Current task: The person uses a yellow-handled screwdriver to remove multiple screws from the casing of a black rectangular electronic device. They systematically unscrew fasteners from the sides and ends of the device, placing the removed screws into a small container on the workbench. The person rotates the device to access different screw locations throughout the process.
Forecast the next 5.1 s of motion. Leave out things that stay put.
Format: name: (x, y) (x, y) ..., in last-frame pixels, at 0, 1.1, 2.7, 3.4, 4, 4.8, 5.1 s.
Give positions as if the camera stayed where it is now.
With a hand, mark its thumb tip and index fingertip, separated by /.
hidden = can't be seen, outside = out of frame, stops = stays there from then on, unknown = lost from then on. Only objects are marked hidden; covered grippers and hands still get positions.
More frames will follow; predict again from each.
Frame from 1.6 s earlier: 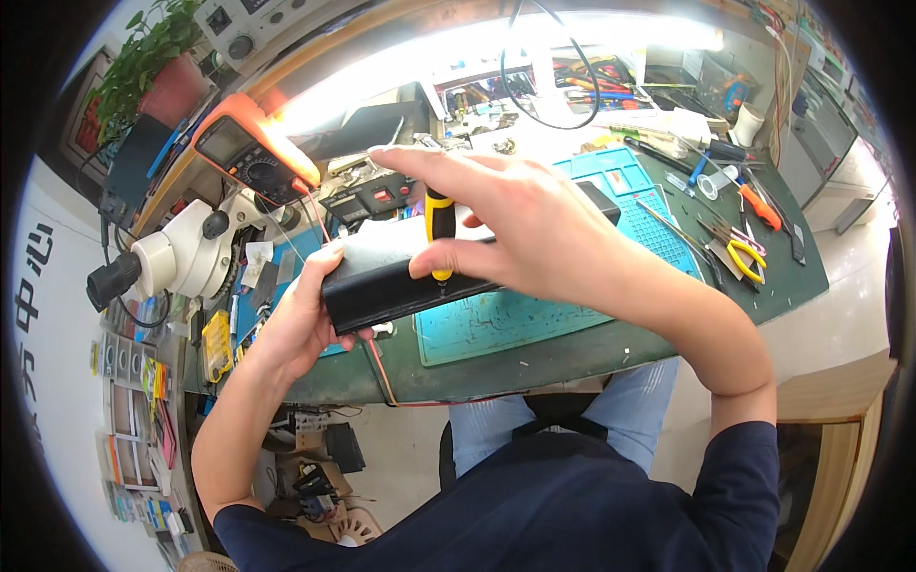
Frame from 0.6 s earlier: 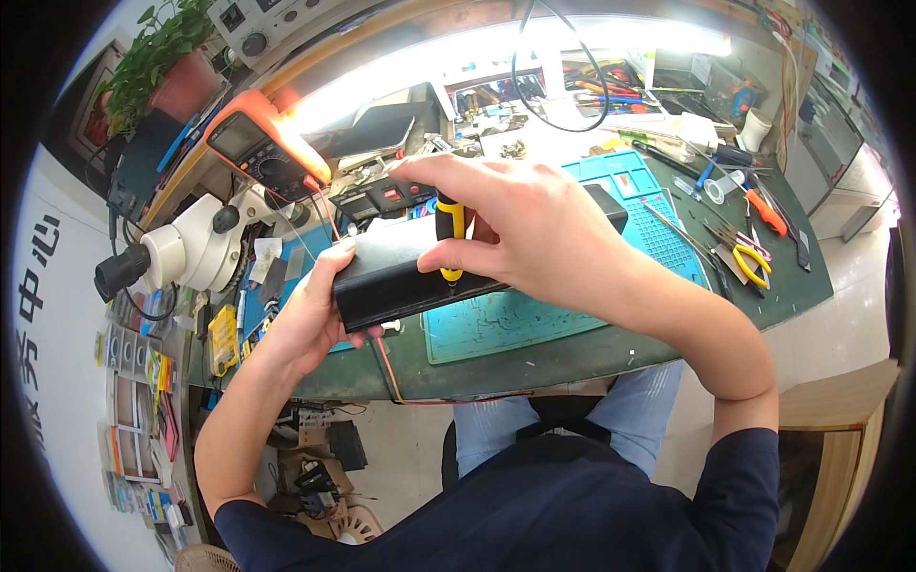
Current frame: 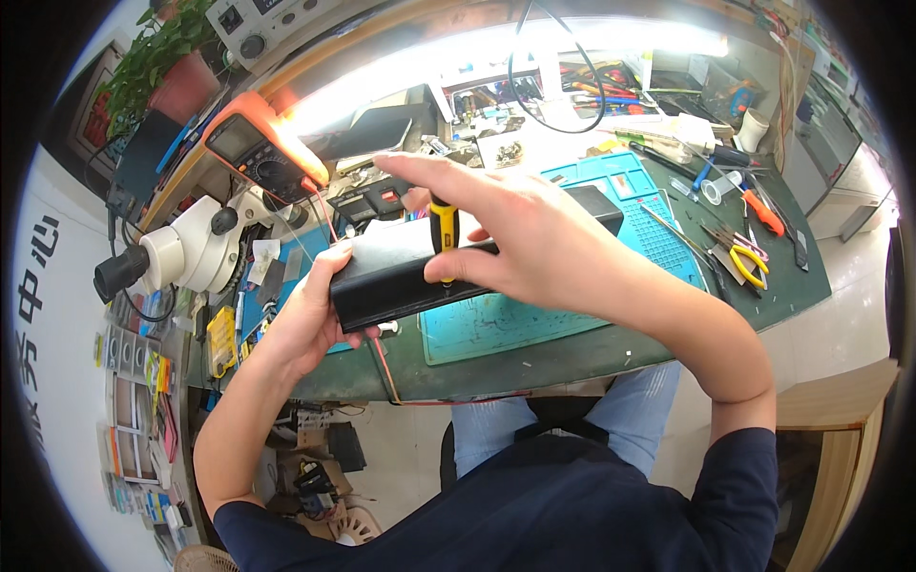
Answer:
black rectangular device: (458, 260) (507, 328) (496, 328) (479, 310) (472, 244) (469, 250) (466, 254)
yellow and black screwdriver: (445, 236) (535, 191) (539, 222) (576, 155) (586, 261) (574, 272) (573, 270)
small clear plastic container: hidden (515, 209) (491, 195) stops
left hand: (342, 239)/(372, 263) (432, 424)/(391, 355) (442, 428)/(395, 352) (407, 368)/(379, 317) (346, 223)/(377, 260) (348, 234)/(382, 273) (349, 237)/(383, 270)
right hand: (442, 255)/(392, 161) (539, 204)/(531, 189) (540, 239)/(538, 222) (564, 184)/(568, 175) (581, 270)/(566, 252) (574, 281)/(558, 261) (579, 282)/(560, 260)

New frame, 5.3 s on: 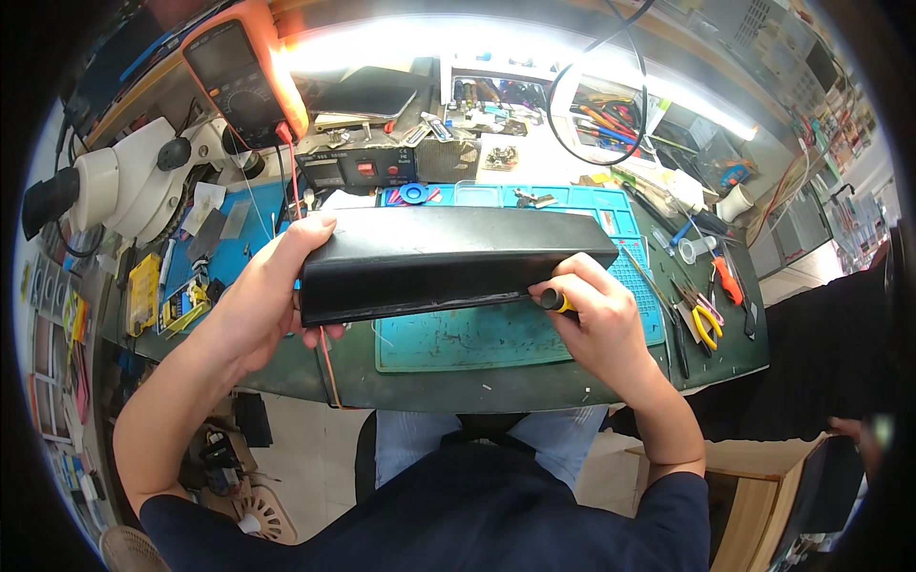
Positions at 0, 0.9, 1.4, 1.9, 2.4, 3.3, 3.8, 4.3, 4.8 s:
yellow and black screwdriver: (555, 302) (615, 239) (596, 238) (592, 236) (571, 231) (581, 231) (585, 235) (582, 237) (578, 240)
left hand: (328, 213)/(348, 254) (315, 211)/(337, 255) (308, 219)/(335, 248) (307, 216)/(336, 250) (305, 220)/(334, 250) (308, 212)/(335, 256) stops
right hand: (555, 312)/(544, 291) (610, 216)/(642, 169) (584, 222)/(606, 184) (584, 234)/(597, 178) (566, 244)/(560, 165) (572, 245)/(571, 151) (566, 249)/(575, 161) (567, 243)/(576, 155) (556, 260)/(570, 153)

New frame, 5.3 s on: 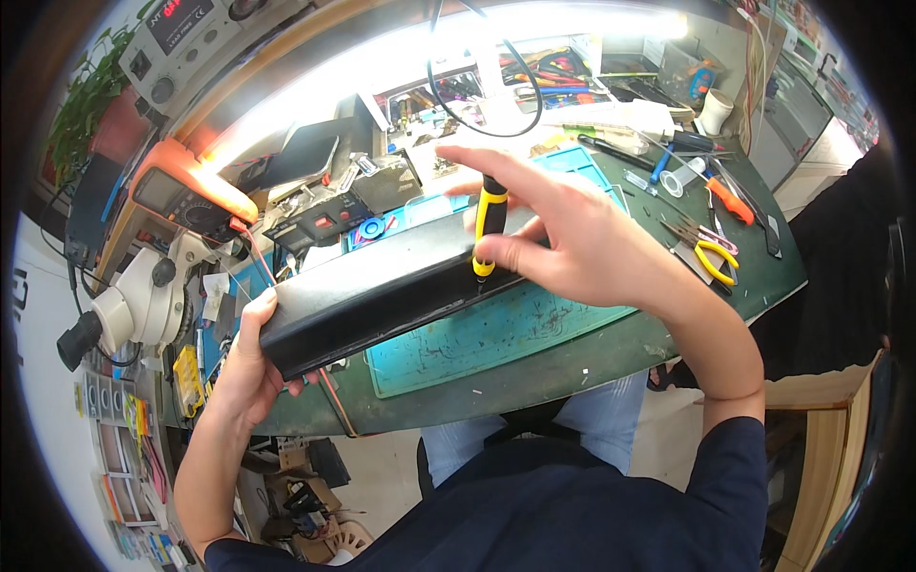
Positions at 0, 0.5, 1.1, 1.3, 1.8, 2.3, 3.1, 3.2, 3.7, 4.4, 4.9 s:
black rectangular device: (412, 287) (413, 286) (409, 291) (410, 291) (453, 344) (489, 339) (457, 349) (453, 347) (442, 334) (434, 331) (433, 332)
yellow and black screwdriver: (490, 230) (488, 232) (494, 245) (537, 240) (703, 221) (636, 182) (629, 156) (640, 156) (581, 216) (524, 205) (531, 199)
left hand: (266, 288)/(309, 310) (267, 289)/(311, 312) (272, 292)/(311, 311) (279, 303)/(310, 307) (367, 432)/(318, 366) (397, 420)/(357, 362) (400, 424)/(352, 350) (399, 422)/(352, 350) (378, 396)/(338, 336) (368, 389)/(332, 327) (371, 389)/(335, 327)
right hand: (484, 251)/(447, 157) (483, 255)/(451, 164) (477, 263)/(464, 171) (528, 252)/(545, 130) (682, 231)/(670, 200) (624, 190)/(630, 181) (611, 167)/(615, 159) (613, 174)/(616, 170) (552, 240)/(539, 227) (519, 236)/(503, 209) (518, 243)/(525, 226)

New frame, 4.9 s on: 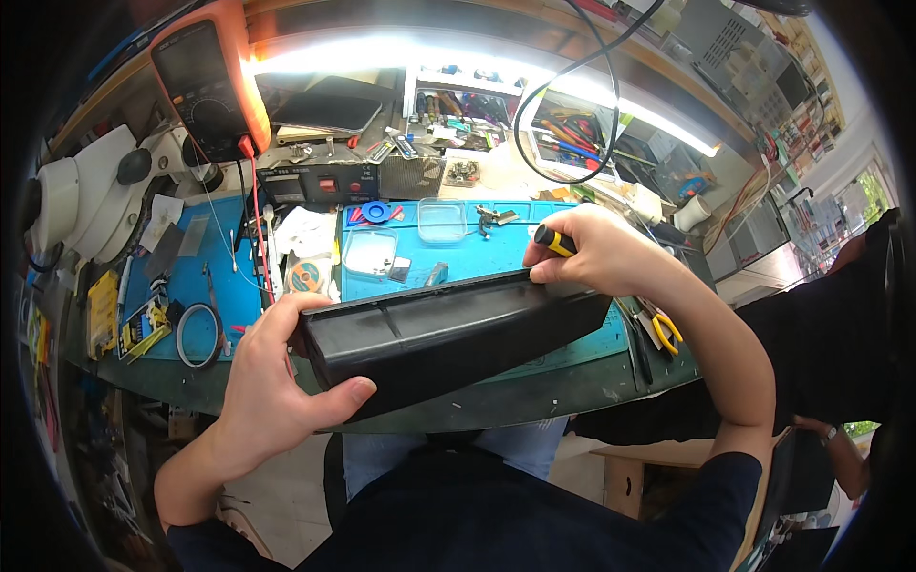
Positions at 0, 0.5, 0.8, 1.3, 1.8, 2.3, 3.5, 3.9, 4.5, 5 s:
black rectangular device: (455, 340) (466, 328) (476, 331) (477, 331) (480, 331) (464, 340) (465, 363) (465, 363) (468, 337) (476, 323)
yellow and black screwdriver: (555, 242) (669, 239) (611, 263) (604, 265) (603, 265) (615, 285) (507, 435) (545, 399) (631, 321) (610, 302)
left hand: (369, 388)/(328, 306) (358, 386)/(318, 308) (357, 386)/(312, 311) (355, 389)/(308, 315) (356, 387)/(308, 312) (354, 413)/(313, 327) (396, 440)/(395, 431) (408, 456)/(352, 338) (363, 393)/(327, 322) (373, 370)/(327, 303)
right hand: (533, 276)/(538, 262) (678, 215)/(688, 184) (618, 252)/(645, 223) (612, 252)/(631, 229) (613, 254)/(630, 229) (618, 298)/(667, 257) (494, 467)/(549, 413) (541, 424)/(598, 368) (607, 339)/(674, 304) (581, 328)/(651, 277)

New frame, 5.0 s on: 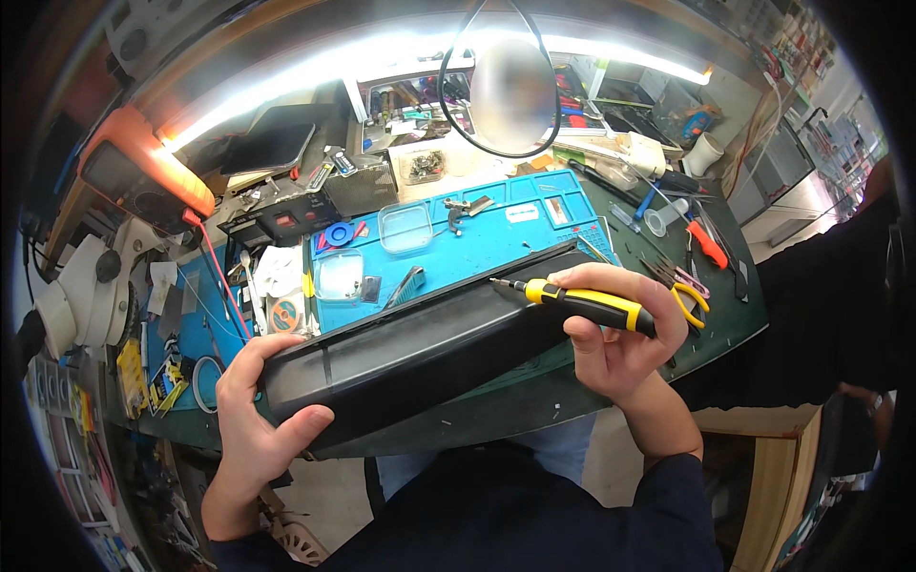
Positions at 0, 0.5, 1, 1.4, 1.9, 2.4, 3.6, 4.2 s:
yellow and black screwdriver: (582, 305) (559, 310) (555, 305) (548, 309) (536, 308) (541, 305) (544, 315) (543, 335)
right hand: (555, 337)/(631, 266) (552, 334)/(564, 329) (532, 335)/(561, 294) (554, 327)/(581, 257) (542, 330)/(582, 244) (538, 326)/(585, 234) (537, 332)/(581, 251) (551, 338)/(613, 266)

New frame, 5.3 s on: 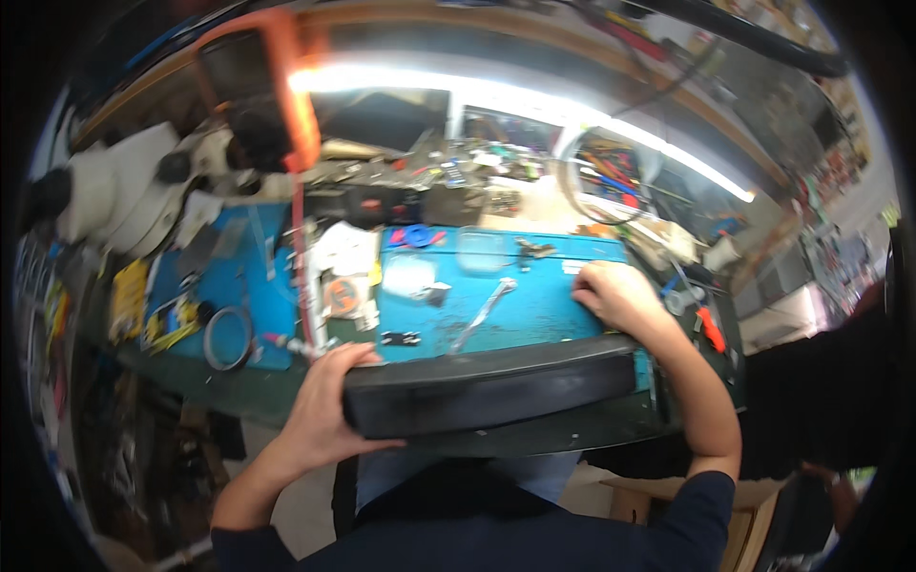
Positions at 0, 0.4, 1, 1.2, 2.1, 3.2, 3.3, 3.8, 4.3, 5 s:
black rectangular device: (494, 389) (488, 398) (578, 386) (610, 405) (619, 423) (664, 337) (638, 337) (694, 518) (671, 537) (663, 534)
left hand: (398, 445)/(367, 347) (420, 451)/(388, 346) (605, 480)/(558, 341) (614, 503)/(611, 388) (601, 544)/(609, 433) (525, 391)/(507, 325) (520, 387)/(502, 322) (586, 516)/(594, 391) (590, 531)/(701, 474) (600, 527)/(707, 488)
right hand: (578, 297)/(584, 290) (597, 274)/(592, 268) (680, 343)/(661, 338) (702, 352)/(683, 345) (673, 343)/(660, 339) (824, 326)/(817, 311) (818, 363)/(818, 348) (671, 566)/(706, 571) outside (713, 547)/(717, 540)

